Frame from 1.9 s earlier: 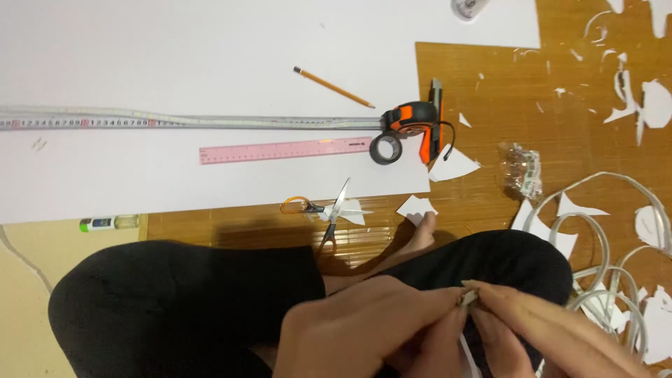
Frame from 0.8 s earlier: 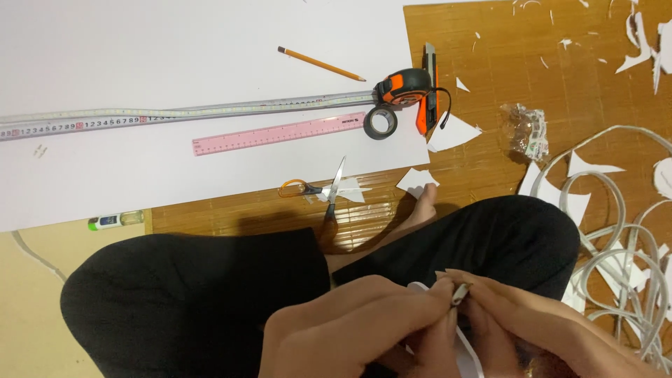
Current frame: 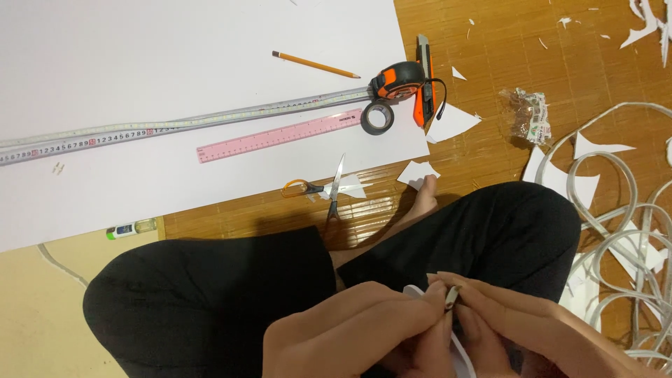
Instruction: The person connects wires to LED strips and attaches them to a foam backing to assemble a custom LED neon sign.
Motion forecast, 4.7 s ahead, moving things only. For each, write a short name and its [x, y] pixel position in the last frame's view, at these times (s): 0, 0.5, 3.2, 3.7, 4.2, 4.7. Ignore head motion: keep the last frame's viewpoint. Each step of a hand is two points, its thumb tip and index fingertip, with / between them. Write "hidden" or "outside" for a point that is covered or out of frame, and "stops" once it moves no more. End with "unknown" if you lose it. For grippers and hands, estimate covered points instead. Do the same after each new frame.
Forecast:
white foam sign with LED strip lettering: [459, 352] [451, 353] [481, 354] [491, 354] [488, 363] [487, 360]
left hand: [440, 319]/[447, 322] [434, 320]/[439, 316] [458, 327]/[468, 312] [479, 340]/[477, 313] [481, 330]/[489, 326] [456, 316]/[460, 312]

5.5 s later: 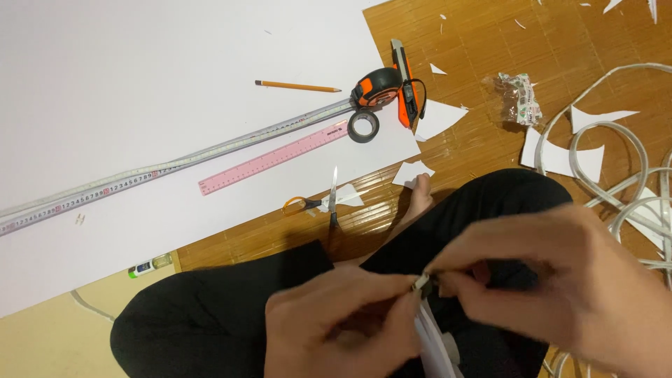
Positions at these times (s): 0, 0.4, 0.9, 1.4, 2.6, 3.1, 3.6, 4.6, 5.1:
white foam sign with LED strip lettering: [435, 344] [428, 352] [439, 358] [429, 368] [412, 346] [427, 344] [416, 342] [389, 344] [383, 345]
strip of black electrical tape: [429, 285] [418, 283] hidden hidden [388, 278] [401, 278] [391, 277] [370, 245] [357, 249]
left hand: [415, 303]/[414, 285] [407, 304]/[404, 297] [427, 329]/[434, 295] [411, 330]/[410, 308] [369, 296]/[372, 300] [385, 289]/[385, 298] [382, 304]/[381, 310] [366, 223]/[371, 235] [348, 221]/[349, 227]
right hand: [465, 296]/[442, 281] [437, 285]/[408, 277] [448, 291]/[428, 289] [431, 299]/[415, 293] [389, 293]/[377, 279] [415, 293]/[397, 276] [403, 281]/[391, 270] [373, 287]/[375, 270] [372, 288]/[378, 277]

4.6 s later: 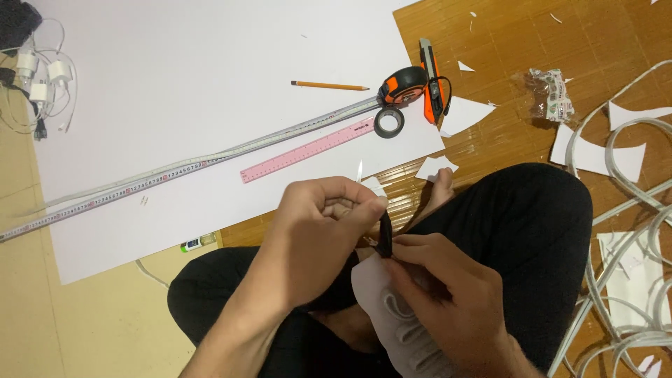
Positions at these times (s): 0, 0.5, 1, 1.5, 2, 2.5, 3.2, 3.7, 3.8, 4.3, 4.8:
white foam sign with LED strip lettering: [399, 325] [393, 326] [420, 322] [423, 323] [419, 327] [415, 335] [407, 332] [417, 331] [420, 331] [387, 343] [382, 343]
strip of black electrical tape: [384, 231] [376, 235] [368, 249] [372, 248] [390, 245] [385, 241] [379, 237] [367, 259] [369, 263] [357, 235] [359, 225]
left hand: [382, 209]/[386, 222] [369, 207]/[370, 213] [351, 247]/[347, 262] [358, 254]/[364, 220] [375, 270]/[381, 264] [386, 260]/[381, 268] [377, 218]/[374, 239] [352, 262]/[337, 294] [351, 273]/[342, 302] [382, 214]/[370, 255] [355, 186]/[353, 209]
right hand: [389, 272]/[391, 255] [389, 273]/[395, 262] [408, 259]/[413, 247] [411, 259]/[408, 237] [406, 259]/[408, 245] [399, 271]/[398, 250] [397, 273]/[403, 256] [405, 264]/[410, 247] [406, 262]/[410, 246] [377, 291]/[377, 273] [371, 289]/[375, 275]

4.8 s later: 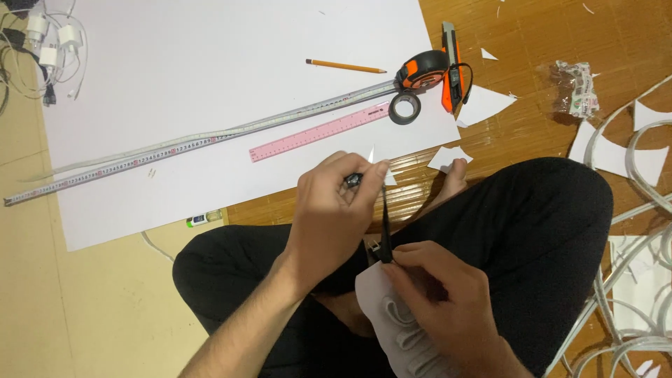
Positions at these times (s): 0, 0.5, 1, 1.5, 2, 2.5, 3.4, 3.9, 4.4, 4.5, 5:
white foam sign with LED strip lettering: [399, 331] [406, 330] [402, 331] [415, 329] [424, 338] [404, 337] [424, 332] [398, 332] [435, 323] [427, 313] [340, 158]
strip of black electrical tape: [384, 210] [396, 208] [388, 204] [364, 235] [371, 268] [395, 196] [364, 277] [334, 105] [307, 157] [304, 163] [294, 184]
left hand: [383, 170]/[379, 193] [396, 253]/[389, 217] [394, 229]/[367, 212] [374, 251]/[346, 240] [405, 277]/[374, 263] [396, 205]/[375, 185] [357, 280]/[338, 263] [350, 123]/[325, 115] [304, 187]/[309, 191] [307, 215]/[309, 220] [291, 194]/[308, 187]
right hand: [390, 276]/[395, 263] [393, 271]/[390, 261] [398, 275]/[407, 261] [408, 271]/[417, 257] [411, 265]/[411, 256] [395, 282]/[400, 269] [411, 265]/[416, 256] [388, 279]/[388, 269] [420, 261]/[422, 245] [413, 241]/[418, 224] outside

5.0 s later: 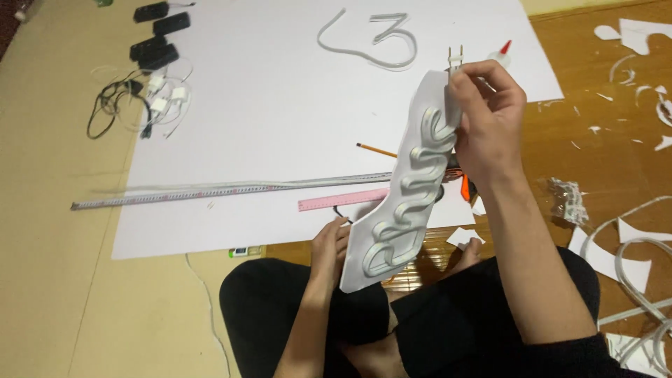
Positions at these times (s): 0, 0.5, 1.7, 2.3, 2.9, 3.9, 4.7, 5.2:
white foam sign with LED strip lettering: [407, 189] [481, 179] [406, 277] [403, 246] [396, 245] [391, 263] [390, 264] [385, 272]
strip of black electrical tape: [340, 214] [355, 206] [345, 197] [344, 191] [344, 191] [344, 191] [344, 191] [357, 156]
left hand: [335, 223]/[348, 221] [356, 204]/[339, 207] [352, 214]/[350, 219] [322, 196]/[325, 204] [395, 222]/[395, 232] [395, 224]/[378, 242] [359, 205]/[354, 217] [347, 142]/[347, 150]
right hand: [456, 85]/[459, 83] [556, 80]/[554, 75] [422, 196]/[421, 196] [429, 183]/[433, 175] [407, 202]/[409, 197] [405, 193]/[410, 182] [404, 195]/[403, 190] [407, 202]/[406, 196]

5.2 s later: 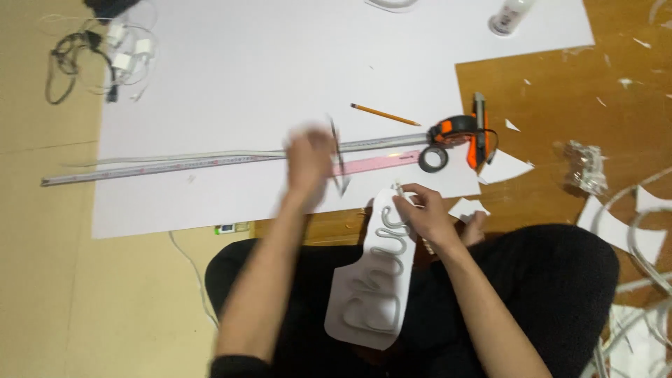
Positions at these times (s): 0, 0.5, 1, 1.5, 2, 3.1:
white foam sign with LED strip lettering: [374, 273] [378, 273] [383, 277] [381, 277] [384, 277] [389, 275]
strip of black electrical tape: [338, 155] [335, 184] [332, 210] stops
small two-pin connector: [191, 178] [191, 178] [191, 178] [191, 178] [191, 178] outside
left hand: [329, 134]/[330, 142] [286, 64]/[286, 67] [328, 201]/[309, 192] [357, 200]/[359, 189] [273, 181]/[274, 170] outside
right hand: [397, 198]/[396, 190] [394, 198]/[394, 189] [394, 214]/[393, 209] [395, 214]/[395, 207] [405, 215]/[404, 209] [419, 221]/[415, 221]

